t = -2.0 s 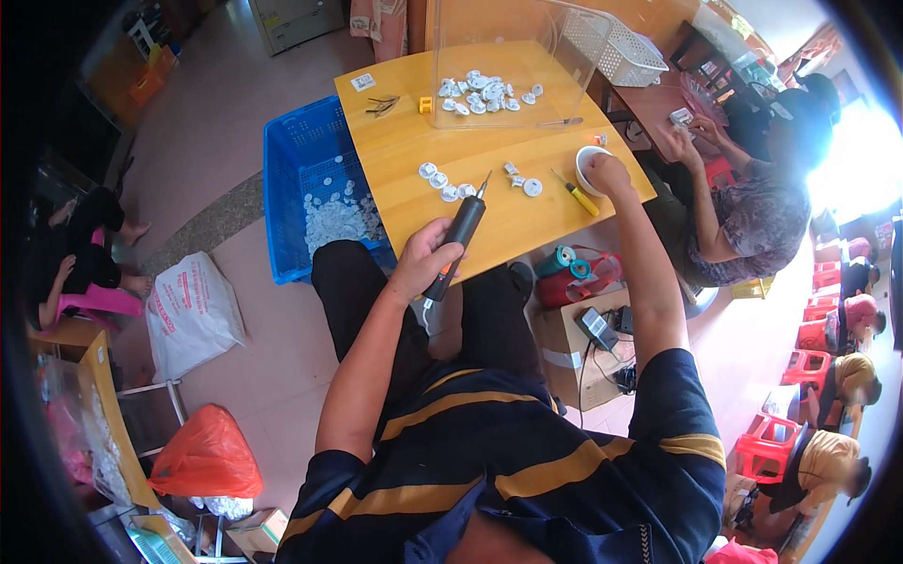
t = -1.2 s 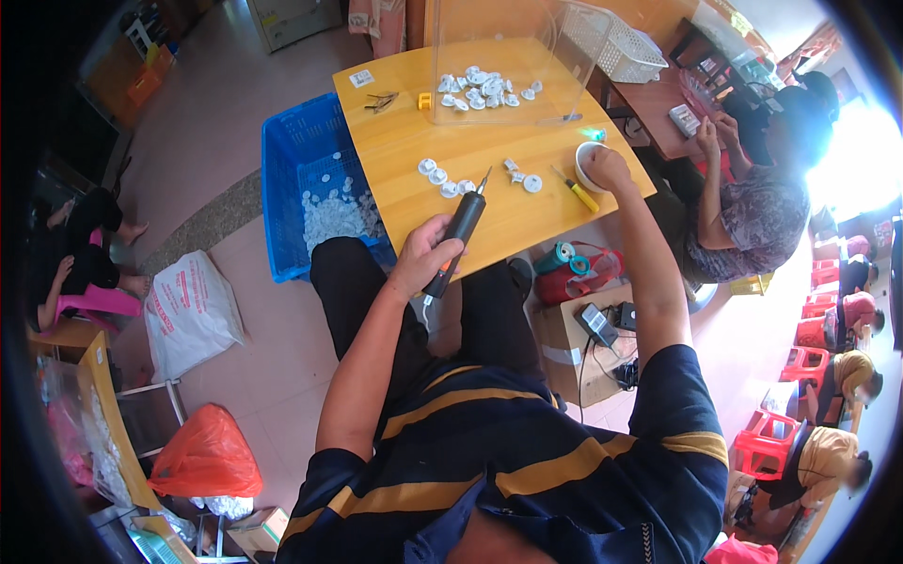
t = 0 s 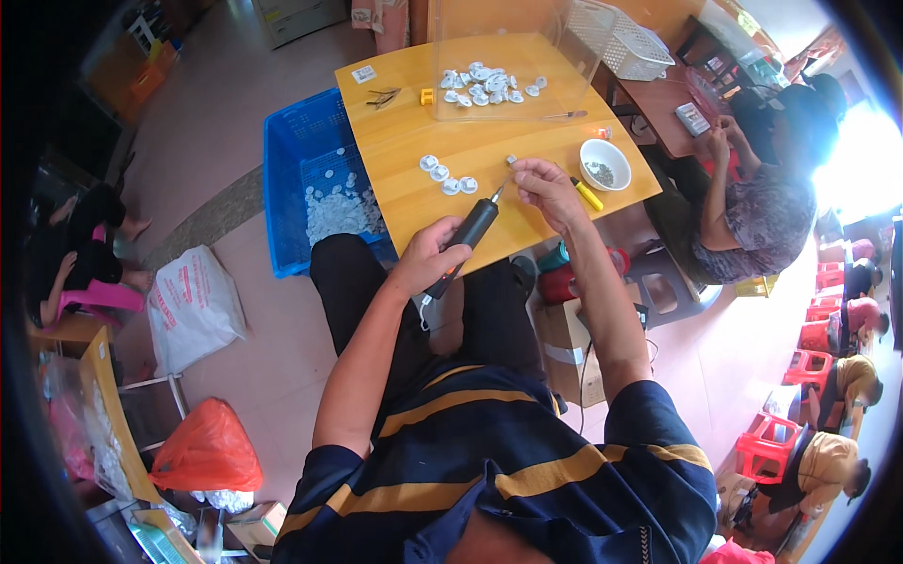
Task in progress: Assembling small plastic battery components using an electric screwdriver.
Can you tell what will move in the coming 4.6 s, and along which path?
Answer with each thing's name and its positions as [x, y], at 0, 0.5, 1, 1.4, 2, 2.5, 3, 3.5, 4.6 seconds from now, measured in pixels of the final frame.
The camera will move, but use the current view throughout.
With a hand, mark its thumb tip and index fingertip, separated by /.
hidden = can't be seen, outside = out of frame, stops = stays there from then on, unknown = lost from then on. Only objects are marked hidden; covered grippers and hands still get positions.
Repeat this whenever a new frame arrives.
white round plastic part: hidden hidden hidden [535, 182] [538, 194] [537, 193] [533, 194] [531, 197] [528, 200]
right hand: [519, 175]/[515, 166] [520, 182]/[518, 173] [517, 177]/[513, 162] [533, 183]/[535, 168] [533, 193]/[533, 186] [532, 192]/[535, 185] [530, 193]/[530, 185] [523, 195]/[527, 188] [519, 200]/[522, 192]

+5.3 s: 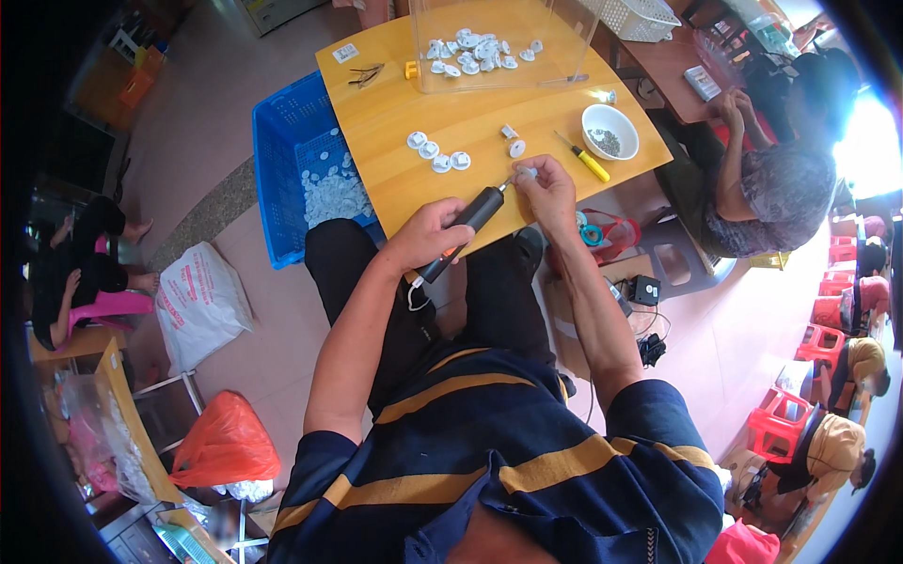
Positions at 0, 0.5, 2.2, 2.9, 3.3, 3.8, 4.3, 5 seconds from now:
black electric screwdriver: [466, 228] [465, 229] [412, 258] [328, 299] [386, 261] [431, 182] [458, 162] [456, 150]
white round plastic part: [526, 173] [527, 173] [484, 161] hidden hidden hidden hidden hidden
white round part with flashing LED: [608, 97] [608, 97] [608, 97] [608, 97] [608, 97] [602, 98] [616, 80] [587, 227]
left hand: [472, 233]/[473, 228] [472, 232]/[472, 228] [413, 258]/[429, 249] [331, 309]/[340, 278] [389, 271]/[394, 246] [440, 194]/[421, 171] [459, 165]/[437, 134] [481, 166]/[470, 124]
right hand: [516, 175]/[519, 167] [517, 174]/[518, 166] [479, 165]/[485, 147] [322, 134]/[326, 114] [468, 62]/[466, 55] [599, 101]/[605, 86] [600, 82]/[612, 81] [598, 221]/[587, 224]

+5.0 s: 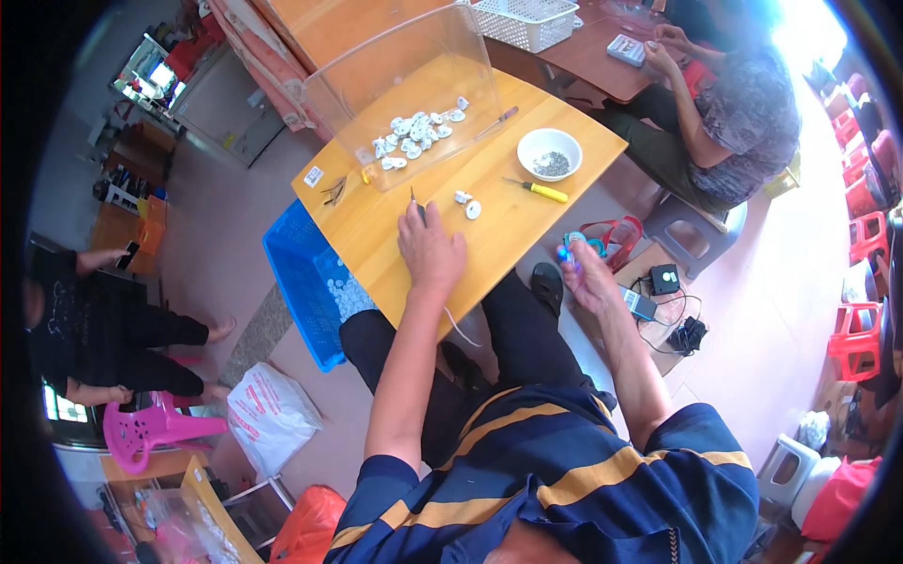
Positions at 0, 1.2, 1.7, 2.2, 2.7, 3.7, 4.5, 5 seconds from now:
black electric screwdriver: [425, 233] [445, 215] stops
yellow-handled screwdriver: [540, 190] [535, 210] [472, 297] [460, 320] [426, 313] stops
white round part with flashing LED: [570, 250] hidden [530, 291] [524, 280] [504, 293] [482, 327] stops
left hand: [454, 235]/[429, 204] [499, 278]/[487, 256] [465, 277]/[459, 258] [456, 313]/[458, 284] [448, 314]/[458, 312] stops
right hand: [579, 240]/[571, 246] [554, 226]/[560, 216] [538, 276]/[516, 272] [536, 269]/[515, 261] [505, 291]/[494, 279] [479, 331]/[465, 320] stops

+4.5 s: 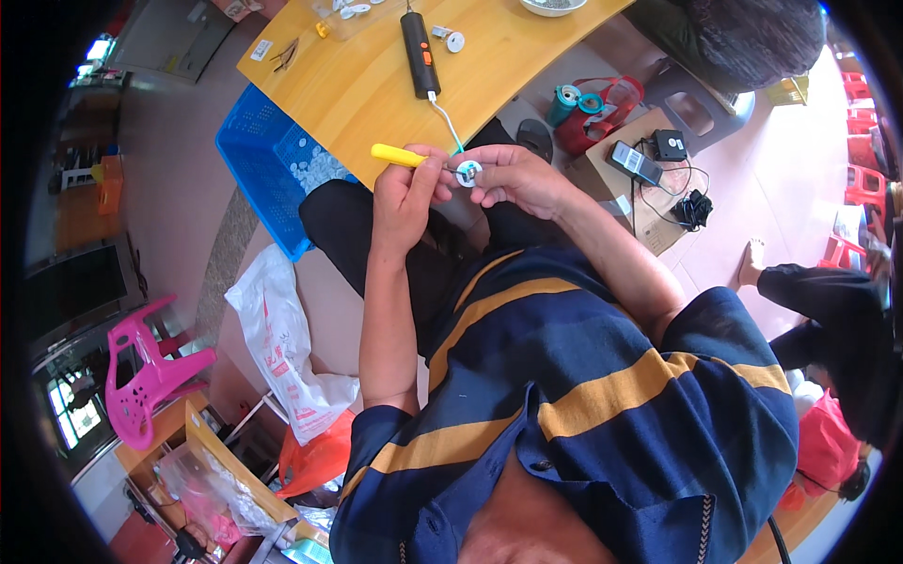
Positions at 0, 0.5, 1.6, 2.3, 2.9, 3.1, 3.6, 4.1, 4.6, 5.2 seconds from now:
yellow-handled screwdriver: [409, 159] [408, 163] [408, 150] [424, 142] [419, 140] [435, 142] [410, 178] [410, 198] [431, 210] [450, 217]
left hand: [433, 157]/[446, 159] [430, 161]/[444, 161] [435, 150]/[444, 159] [449, 145]/[453, 155] [443, 142]/[456, 155] [459, 148]/[465, 160] [438, 168]/[439, 158] [443, 183]/[438, 178] [456, 190]/[449, 183] [463, 194]/[457, 188]
right hand: [474, 177]/[453, 165] [473, 173]/[452, 165] [477, 165]/[455, 163] [477, 154]/[460, 163] [476, 154]/[463, 163] [477, 156]/[463, 164] [480, 149]/[460, 154] [480, 150]/[461, 153] [480, 149]/[460, 149] [474, 154]/[460, 152]

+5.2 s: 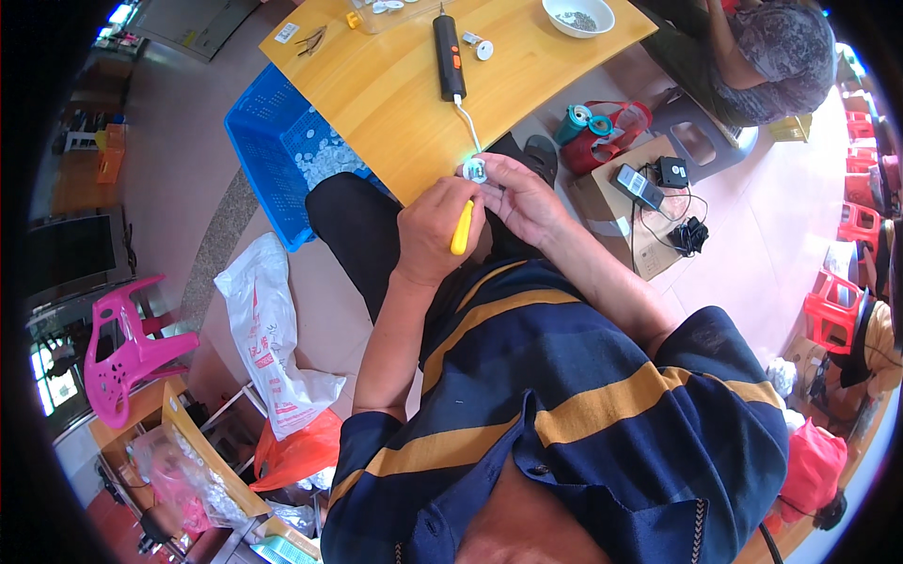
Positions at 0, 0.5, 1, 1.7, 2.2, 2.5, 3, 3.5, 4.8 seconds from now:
yellow-handled screwdriver: [464, 220] [434, 194] [418, 180] [416, 180] [416, 180] [387, 179] [427, 156] [434, 132] [434, 132]
white round part with flashing LED: [474, 171] [476, 177] [477, 178] [484, 178] [482, 175] [485, 171] [488, 166] [491, 157] [480, 158]
left hand: [480, 199]/[475, 192] [463, 187]/[460, 183] [450, 175]/[455, 175] [451, 175]/[455, 174] [451, 172]/[455, 173] [424, 163]/[426, 161] [423, 156]/[425, 125] [434, 154]/[428, 122] [474, 178]/[473, 177]
right hand: [492, 162]/[477, 158] [492, 163]/[474, 164] [492, 161]/[472, 166] [496, 162]/[477, 166] [496, 159]/[477, 163] [500, 155]/[479, 157] [500, 160]/[481, 154] [531, 137]/[487, 144] [498, 151]/[481, 143]

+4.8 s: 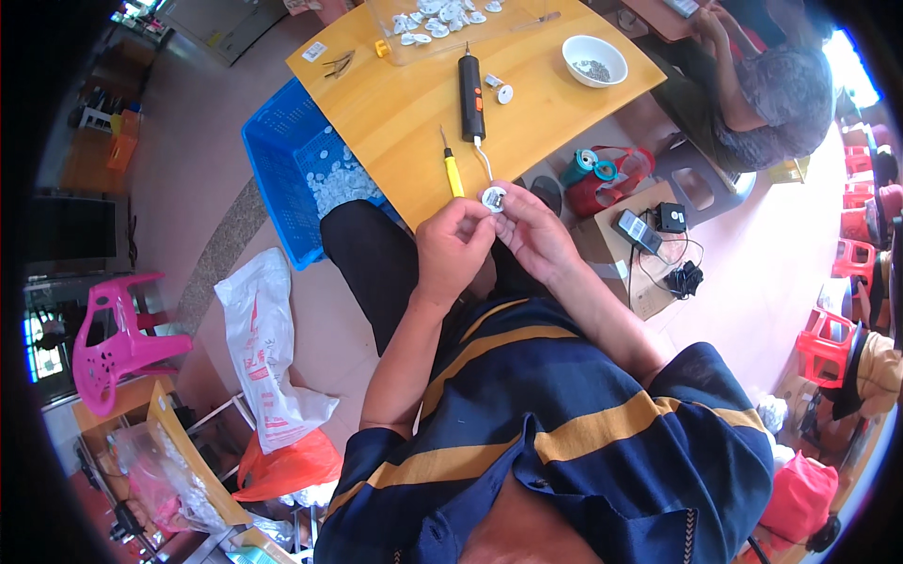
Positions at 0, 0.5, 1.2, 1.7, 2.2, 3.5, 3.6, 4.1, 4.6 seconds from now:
white round part with flashing LED: [494, 199] [494, 201] [495, 207] [499, 211] [490, 212] [487, 231] [486, 232] [495, 229] [494, 226]
left hand: [487, 217]/[486, 216] [519, 245]/[519, 239] [517, 251]/[517, 245] [486, 219]/[484, 215] [481, 214]/[477, 216] [479, 233]/[474, 233] [479, 235]/[473, 236] [486, 228]/[483, 226] [483, 223]/[486, 220]
right hand: [511, 193]/[495, 184] [511, 195]/[495, 186] [508, 202]/[494, 193] [498, 214]/[498, 200] [492, 220]/[490, 204] [490, 231]/[475, 219] [490, 234]/[475, 221] [499, 229]/[481, 215] [498, 225]/[481, 218]

